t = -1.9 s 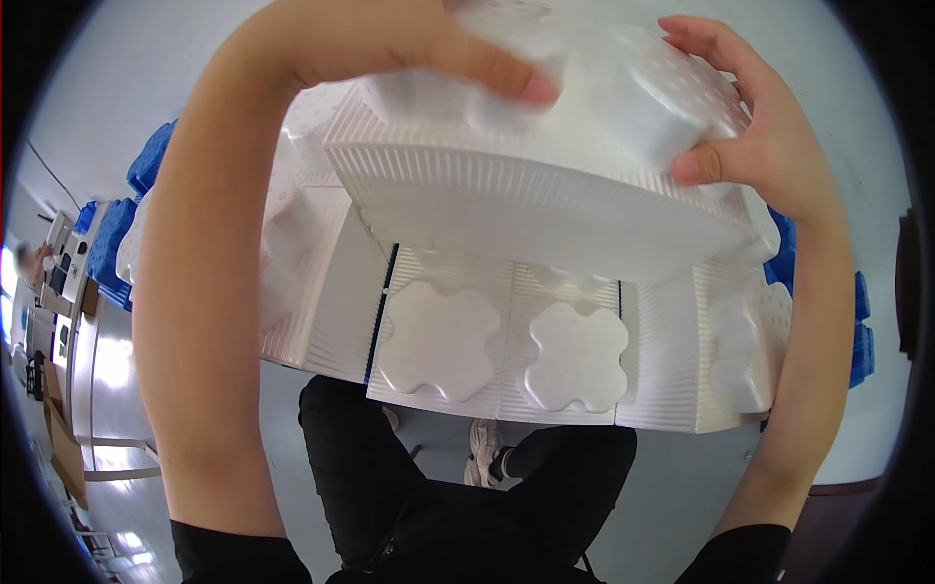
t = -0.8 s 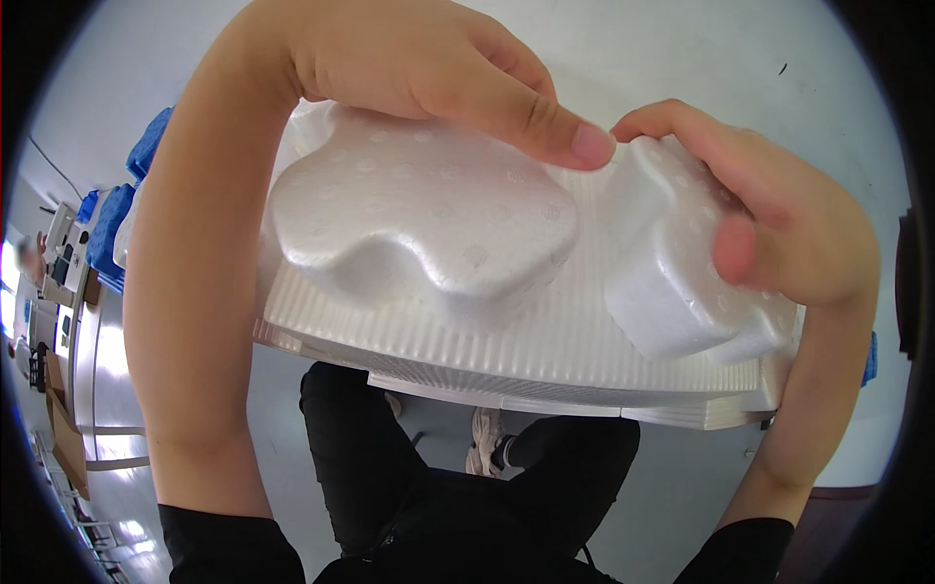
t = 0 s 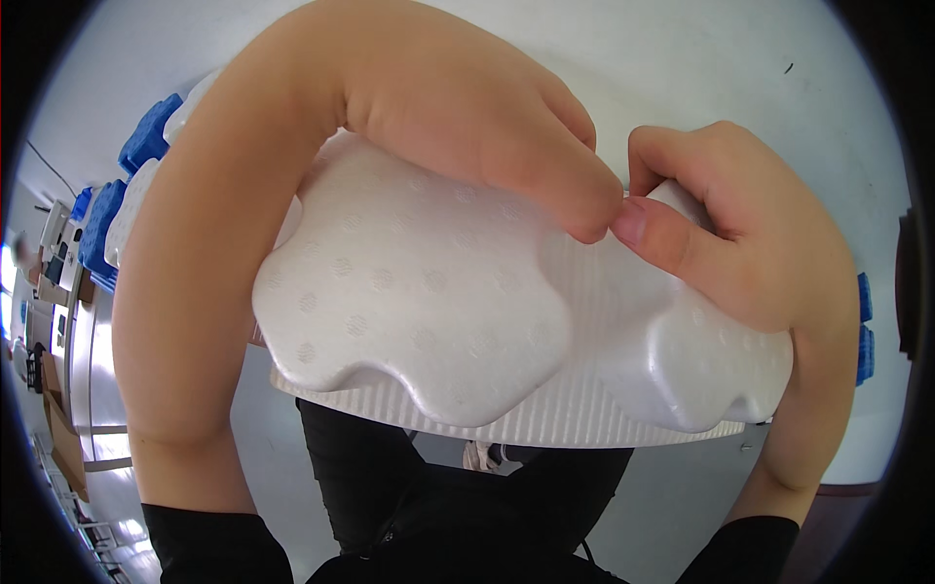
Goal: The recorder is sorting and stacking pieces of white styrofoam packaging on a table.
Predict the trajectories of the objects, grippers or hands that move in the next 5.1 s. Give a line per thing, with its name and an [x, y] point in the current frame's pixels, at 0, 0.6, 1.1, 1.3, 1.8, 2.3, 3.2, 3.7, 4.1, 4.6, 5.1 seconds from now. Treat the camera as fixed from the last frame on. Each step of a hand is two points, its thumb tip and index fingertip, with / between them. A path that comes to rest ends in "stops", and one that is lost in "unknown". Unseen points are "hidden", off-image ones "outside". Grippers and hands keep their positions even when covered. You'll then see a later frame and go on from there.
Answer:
white foam block with two studs: [577, 336] [570, 326] [578, 322] [586, 320] [575, 333] [605, 328] [572, 152] [575, 156] [564, 156] [558, 157] [570, 127]
left hand: [533, 200]/[553, 187] [532, 178]/[530, 192] [576, 187]/[546, 186] [548, 179]/[523, 114] [398, 395]/[443, 171] [351, 370]/[363, 74] [420, 141]/[456, 11] [424, 149]/[444, 5] [428, 151]/[444, 29] [440, 150]/[439, 43] [439, 102]/[438, 6]
right hand: [616, 220]/[667, 226] [624, 235]/[643, 222] [681, 450]/[702, 219] [665, 427]/[700, 221] [674, 407]/[678, 240] [735, 384]/[796, 199] [688, 186]/[701, 76] [692, 184]/[709, 78] [668, 191]/[680, 87] [650, 187]/[664, 94] [671, 168]/[681, 86]

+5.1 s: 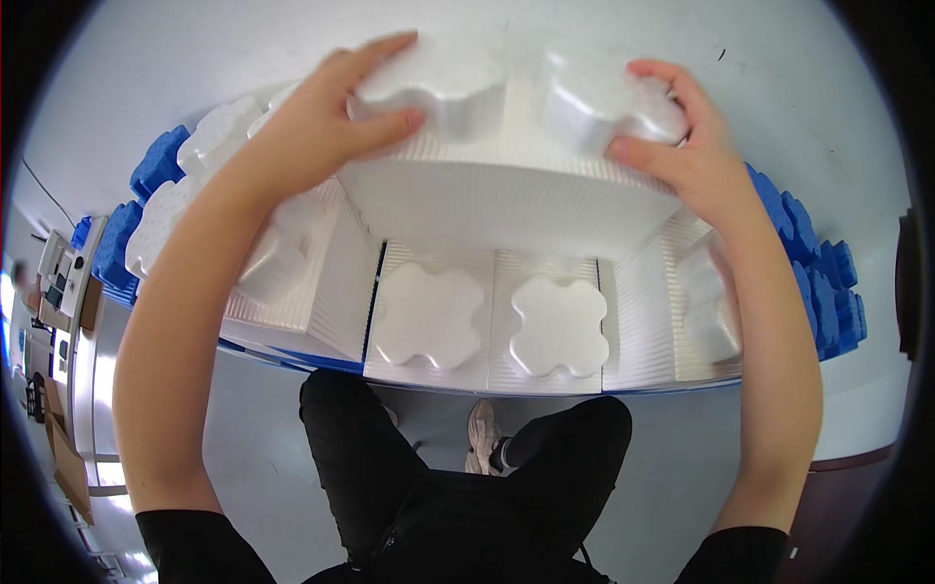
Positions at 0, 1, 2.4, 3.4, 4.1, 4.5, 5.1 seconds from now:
white foam block with two studs: [519, 139] [522, 268] [526, 290] [523, 298] [534, 278] [527, 141] [521, 163]
left hand: [411, 129]/[408, 50] [392, 154]/[404, 139] [400, 259]/[404, 199] [365, 342]/[403, 175] [355, 316]/[355, 108] [374, 148]/[399, 15] [398, 161]/[417, 55]
right hand: [609, 162]/[617, 90] [643, 185]/[615, 184] [609, 256]/[610, 220] [635, 366]/[631, 210] [672, 327]/[709, 166] [652, 182]/[661, 47] [624, 185]/[636, 80]

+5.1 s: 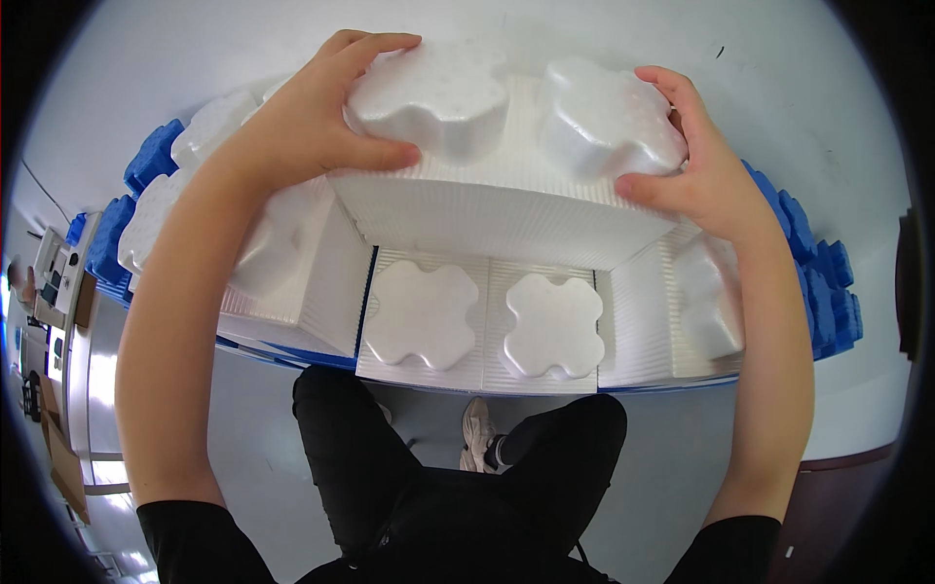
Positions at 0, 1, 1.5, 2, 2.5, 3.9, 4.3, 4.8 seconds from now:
white foam block with two studs: [519, 158] [513, 161] [510, 161] [511, 165] [516, 163] [564, 276] [561, 298] [556, 294]
left hand: [394, 154]/[415, 48] [395, 167]/[412, 62] [392, 168]/[412, 65] [403, 162]/[414, 72] [401, 159]/[421, 76] [410, 297]/[392, 125] [403, 355]/[379, 133] [394, 368]/[390, 143]
right hand: [622, 181]/[635, 77] [613, 189]/[622, 91] [607, 187]/[619, 98] [604, 183]/[615, 103] [611, 177]/[620, 103] [672, 302]/[712, 182] [672, 330]/[713, 195] [660, 346]/[715, 194]

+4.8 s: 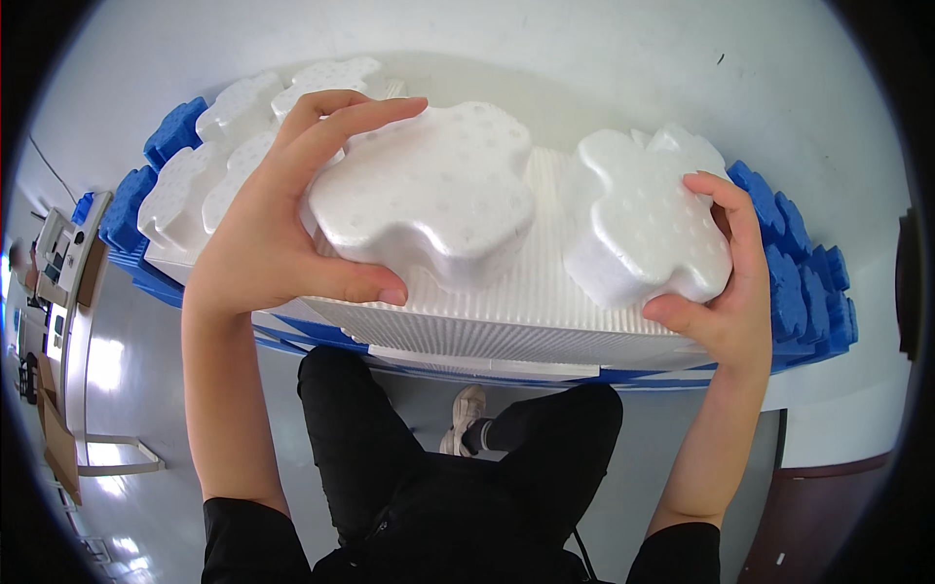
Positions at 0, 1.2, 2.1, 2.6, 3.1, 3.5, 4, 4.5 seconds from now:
left hand: [395, 316]/[403, 123] [387, 322]/[408, 133] [392, 317]/[416, 145] [380, 334]/[409, 162] [392, 338]/[424, 175] [376, 343]/[419, 183] [381, 328]/[424, 185] [385, 317]/[425, 187]
right hand: [639, 314]/[692, 179] [646, 320]/[686, 176] [646, 323]/[680, 182] [702, 306]/[691, 195] [683, 293]/[677, 203] [676, 306]/[671, 207] [639, 343]/[657, 205] [640, 339]/[659, 207]

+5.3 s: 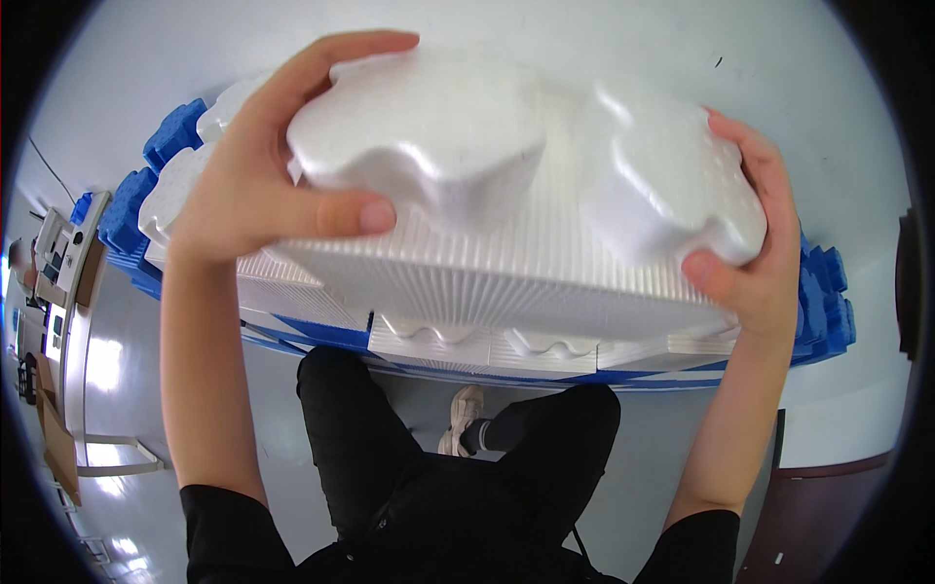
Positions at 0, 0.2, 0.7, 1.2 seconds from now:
white foam block with two studs: [548, 212] [544, 103] [531, 128] [533, 141]
left hand: [384, 234]/[393, 46] [398, 115]/outside [433, 123]/[449, 33] [434, 138]/[448, 45]
right hand: [690, 258]/[720, 116] [665, 152]/[674, 45] [629, 154]/[629, 72] [635, 166]/[631, 85]

